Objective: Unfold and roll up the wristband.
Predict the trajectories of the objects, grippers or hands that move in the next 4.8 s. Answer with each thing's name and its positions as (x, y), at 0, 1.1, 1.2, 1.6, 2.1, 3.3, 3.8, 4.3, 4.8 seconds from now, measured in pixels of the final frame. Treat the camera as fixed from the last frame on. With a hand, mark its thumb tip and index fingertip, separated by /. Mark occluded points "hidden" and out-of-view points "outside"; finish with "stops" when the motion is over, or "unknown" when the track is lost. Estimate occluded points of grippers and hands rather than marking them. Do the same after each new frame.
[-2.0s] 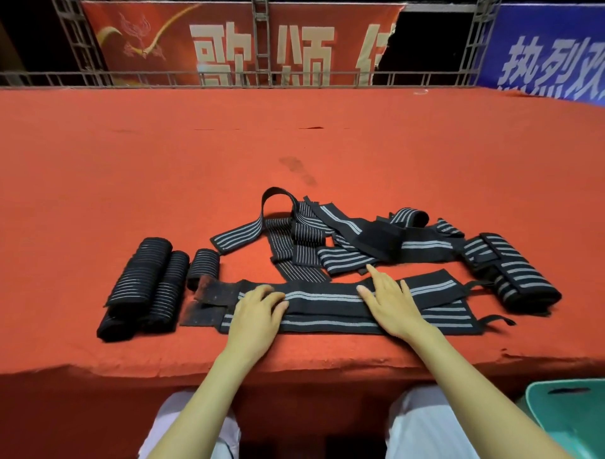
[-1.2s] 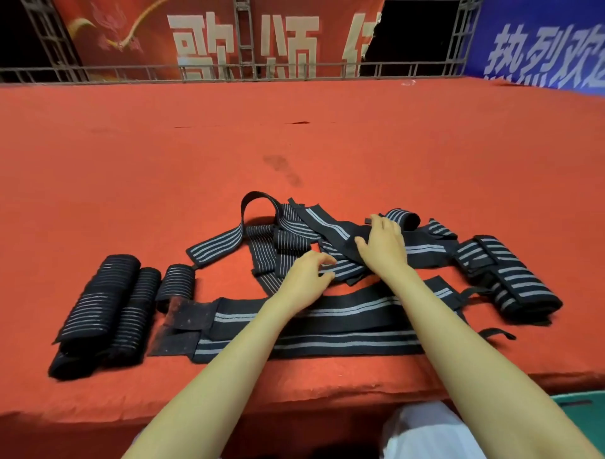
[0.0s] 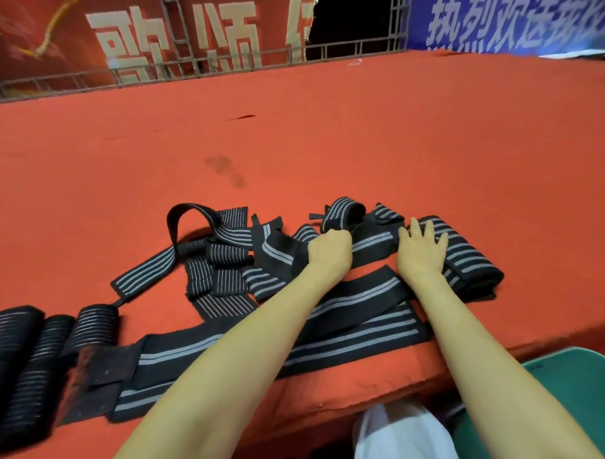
black wristband with double grey stripe: (307, 254) (245, 279) (235, 286) (200, 268) (253, 278) (256, 330) (236, 332) stops
left hand: (346, 246)/(341, 237) (228, 252)/(235, 249) (215, 252)/(223, 251) (143, 241)/(119, 231) (162, 311)/(144, 291) (128, 356)/(108, 342) (76, 351)/(76, 352) (68, 348)/(68, 353) (75, 365)/(68, 373)
right hand: (409, 243)/(405, 223) (264, 259)/(255, 244) (253, 269)/(237, 256) (246, 316)/(245, 303) (265, 240)/(273, 236) (259, 349)/(264, 313) (229, 352)/(226, 308) (234, 341)/(234, 319) (243, 341)/(236, 326)

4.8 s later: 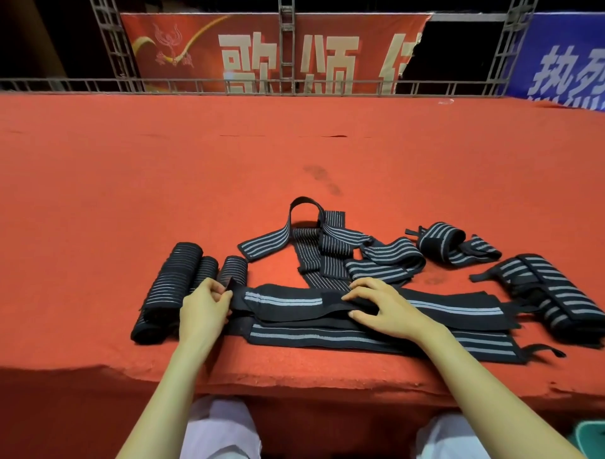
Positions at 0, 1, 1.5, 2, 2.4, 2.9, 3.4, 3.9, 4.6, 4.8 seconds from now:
black wristband with double grey stripe: (342, 304) (365, 304) (367, 304) (382, 303) (381, 303) (387, 301) (392, 301) (372, 305) (342, 302) (312, 313)
black wristband with double grey stripe: (321, 322) (321, 322) (321, 322) hidden hidden hidden hidden (358, 322) (335, 320) (308, 332)
left hand: (228, 293)/(226, 295) (252, 295)/(247, 290) (259, 289)/(260, 287) (280, 305)/(288, 303) (291, 311)/(294, 298) (290, 307)/(296, 295) (300, 306)/(284, 286) (338, 296)/(342, 292) (312, 290)/(288, 278) (281, 300)/(255, 289)
right hand: (349, 313)/(342, 301) (273, 316)/(268, 303) (274, 317)/(268, 302) (316, 317)/(314, 303) (312, 309)/(315, 304) (320, 317)/(325, 305) (330, 311)/(332, 305) (363, 309)/(366, 306) (343, 322)/(349, 303) (323, 333)/(322, 309)

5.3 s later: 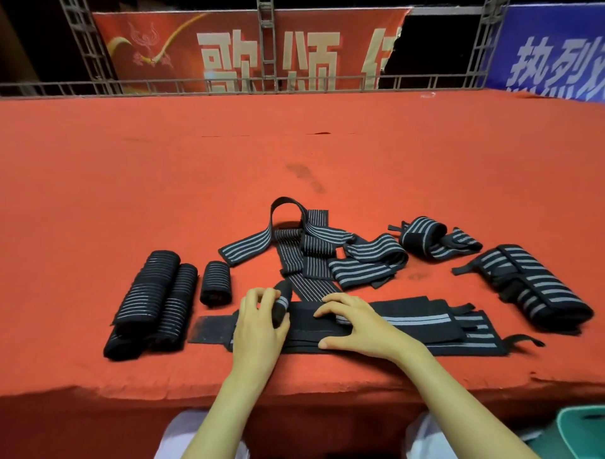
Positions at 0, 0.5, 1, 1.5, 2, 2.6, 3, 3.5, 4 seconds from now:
black wristband with double grey stripe: (310, 320) (316, 317) (315, 318) (272, 319) (315, 318) (312, 315) (277, 311) (318, 307) (314, 307)
black wristband with double grey stripe: (304, 339) (321, 335) (318, 334) hidden hidden hidden hidden hidden hidden
left hand: (288, 317)/(279, 300) (298, 313)/(291, 289) (306, 311)/(275, 291) (258, 314)/(238, 294) (305, 307)/(315, 298) (308, 312)/(283, 298) (272, 310)/(243, 291) (316, 307)/(322, 296) (321, 308)/(294, 297)
right hand: (319, 343)/(314, 315) (338, 342)/(340, 313) (335, 341)/(339, 314) (295, 344)/(301, 320) (325, 339)/(331, 314) (378, 306)/(398, 296) (344, 304)/(349, 291) (345, 304)/(352, 296) (350, 305)/(354, 297)

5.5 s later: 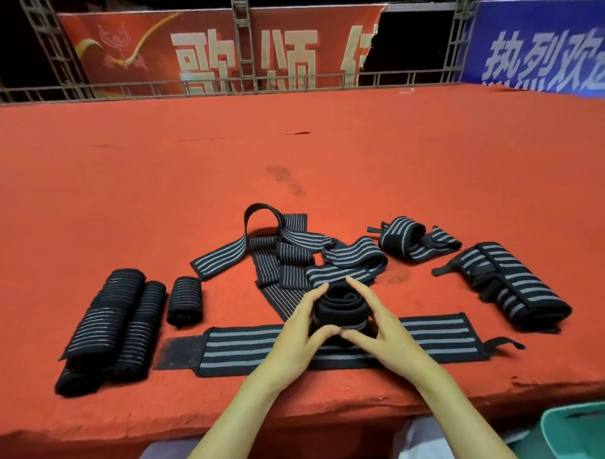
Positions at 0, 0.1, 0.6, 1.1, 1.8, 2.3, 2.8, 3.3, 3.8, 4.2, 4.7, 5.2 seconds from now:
black wristband with double grey stripe: (341, 309) (341, 307) (342, 311) (419, 285) (456, 266) (462, 265) stops
black wristband with four grey stripes: (257, 207) (257, 207) (257, 207) (257, 207) (257, 207) (257, 207) (257, 207) (259, 208) (262, 207) (268, 210) (298, 226) (286, 229)
left hand: (338, 324)/(329, 281) (337, 322)/(330, 279) (338, 330)/(334, 286) (421, 293)/(404, 268) (466, 266)/(444, 263) (412, 266)/(407, 260) (330, 285)/(321, 272) (300, 254)/(299, 251) (303, 259)/(297, 257) (302, 258)/(298, 259) (299, 215)/(298, 204) (278, 182)/(277, 182)
right hand: (339, 329)/(345, 275) (340, 330)/(347, 273) (342, 332)/(346, 287) (423, 278)/(425, 273) (465, 253)/(470, 248) (418, 252)/(422, 242) (341, 268)/(341, 252) (318, 246)/(337, 240) (327, 241)/(335, 236) (327, 233)/(327, 234) (305, 198)/(295, 180) (292, 256)/(287, 247)

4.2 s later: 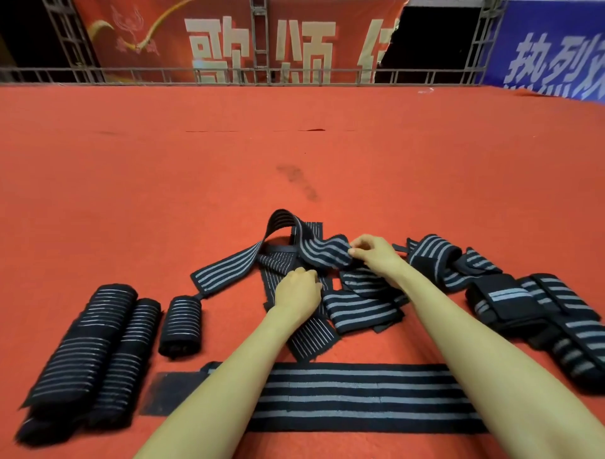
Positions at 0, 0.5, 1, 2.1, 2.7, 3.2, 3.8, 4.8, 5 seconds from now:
black wristband with four grey stripes: (282, 220) (319, 246) (306, 253) (366, 348) (350, 356) (349, 359) (341, 380) (355, 385) (356, 383)
left hand: (319, 279)/(313, 278) (324, 237)/(322, 222) (306, 202)/(304, 201) (231, 373)/(223, 357) (226, 380)/(206, 351) (216, 371)/(200, 336) (197, 393)/(177, 361) (168, 411)/(158, 379) (165, 407)/(180, 391)
right hand: (349, 251)/(348, 253) (333, 217)/(322, 195) (314, 289)/(307, 276) (422, 331)/(458, 332) (382, 354)/(381, 333) (365, 402)/(364, 332) (352, 439)/(347, 352) (228, 433)/(237, 382) (237, 402)/(239, 375)

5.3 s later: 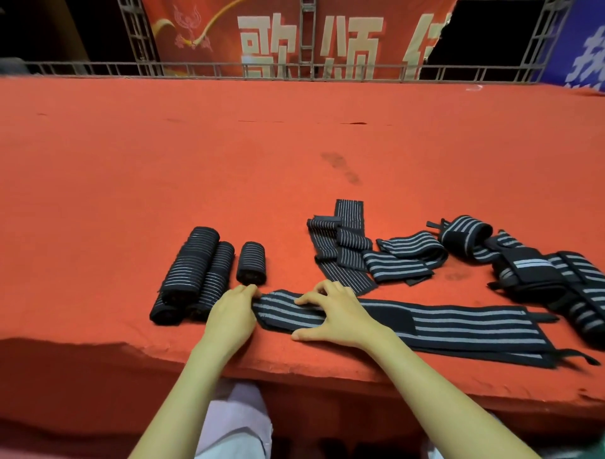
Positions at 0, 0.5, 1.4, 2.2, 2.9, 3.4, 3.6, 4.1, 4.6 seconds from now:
black wristband with four grey stripes: (416, 350) (416, 350) (421, 341) (443, 345) (457, 345) (472, 344) (471, 347) (402, 348) (427, 348)
black wristband with four grey stripes: (388, 320) (388, 320) (391, 318) (402, 322) (405, 320) (373, 320) (371, 320) (308, 324) (337, 326)
left hand: (245, 301)/(258, 293) (246, 287)/(247, 280) (262, 296)/(264, 285) (304, 303)/(307, 300) (312, 319)/(310, 298) (338, 315)/(335, 295) (343, 312)/(323, 300) (279, 317)/(261, 303) (324, 323)/(310, 303)
right hand: (291, 333)/(294, 298) (292, 333)/(294, 300) (294, 332)/(291, 298) (318, 339)/(314, 305) (338, 342)/(336, 303) (358, 343)/(355, 305) (356, 344)/(355, 304) (291, 350)/(292, 307) (330, 354)/(328, 306)

